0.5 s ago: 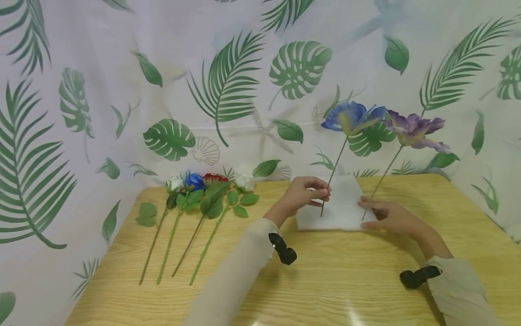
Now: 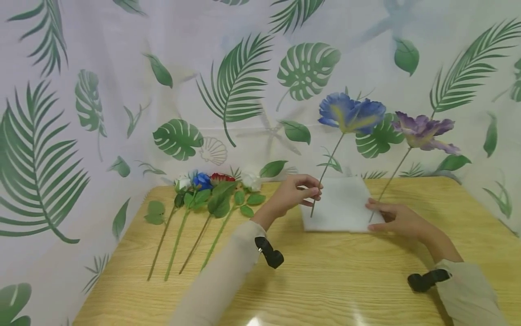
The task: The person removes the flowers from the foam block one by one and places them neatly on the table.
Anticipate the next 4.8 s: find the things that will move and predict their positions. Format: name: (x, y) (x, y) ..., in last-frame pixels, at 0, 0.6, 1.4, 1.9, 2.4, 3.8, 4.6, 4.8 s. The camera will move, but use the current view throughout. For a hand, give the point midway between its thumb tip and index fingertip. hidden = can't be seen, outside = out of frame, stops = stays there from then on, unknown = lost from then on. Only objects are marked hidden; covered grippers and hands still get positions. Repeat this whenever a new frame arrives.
large blue flower with yellow-green base: (344, 132) (306, 139) (271, 172) (270, 185) (274, 191) (285, 197) (274, 194) (274, 195)
left hand: (323, 187) (290, 188) (261, 209) (261, 219) (269, 224) (283, 232) (275, 227) (275, 226)

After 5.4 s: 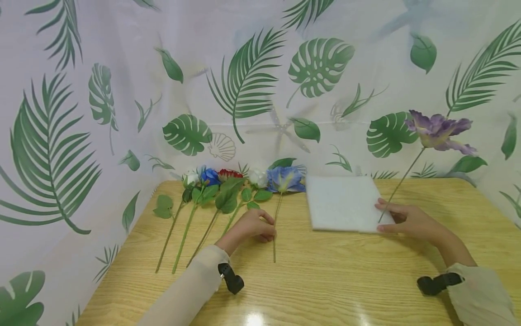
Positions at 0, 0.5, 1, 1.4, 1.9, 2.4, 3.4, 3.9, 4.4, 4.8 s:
large purple flower: (424, 147) (424, 147) (424, 147) (424, 147) (424, 147) (424, 147) (418, 145) (417, 135) (411, 130) (400, 127)
left hand: (282, 223) (282, 222) (287, 214) (318, 199) (364, 198) (385, 201) (387, 204) (387, 197) (377, 192) (364, 189)

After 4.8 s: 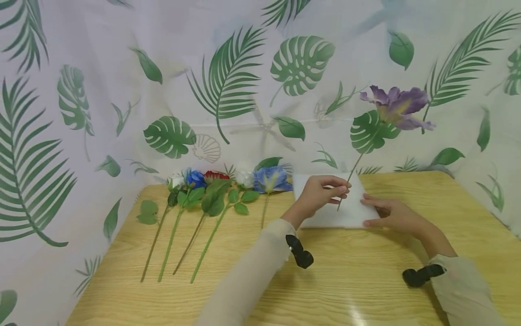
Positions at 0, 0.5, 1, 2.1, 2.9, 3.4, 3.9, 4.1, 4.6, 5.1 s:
large purple flower: (382, 123) (359, 123) (324, 118) (269, 146) (286, 171) (285, 184) (283, 186) (282, 186) (276, 185) (280, 186)
left hand: (349, 185) (326, 185) (296, 183) (263, 201) (281, 217) (275, 220) (273, 223) stops

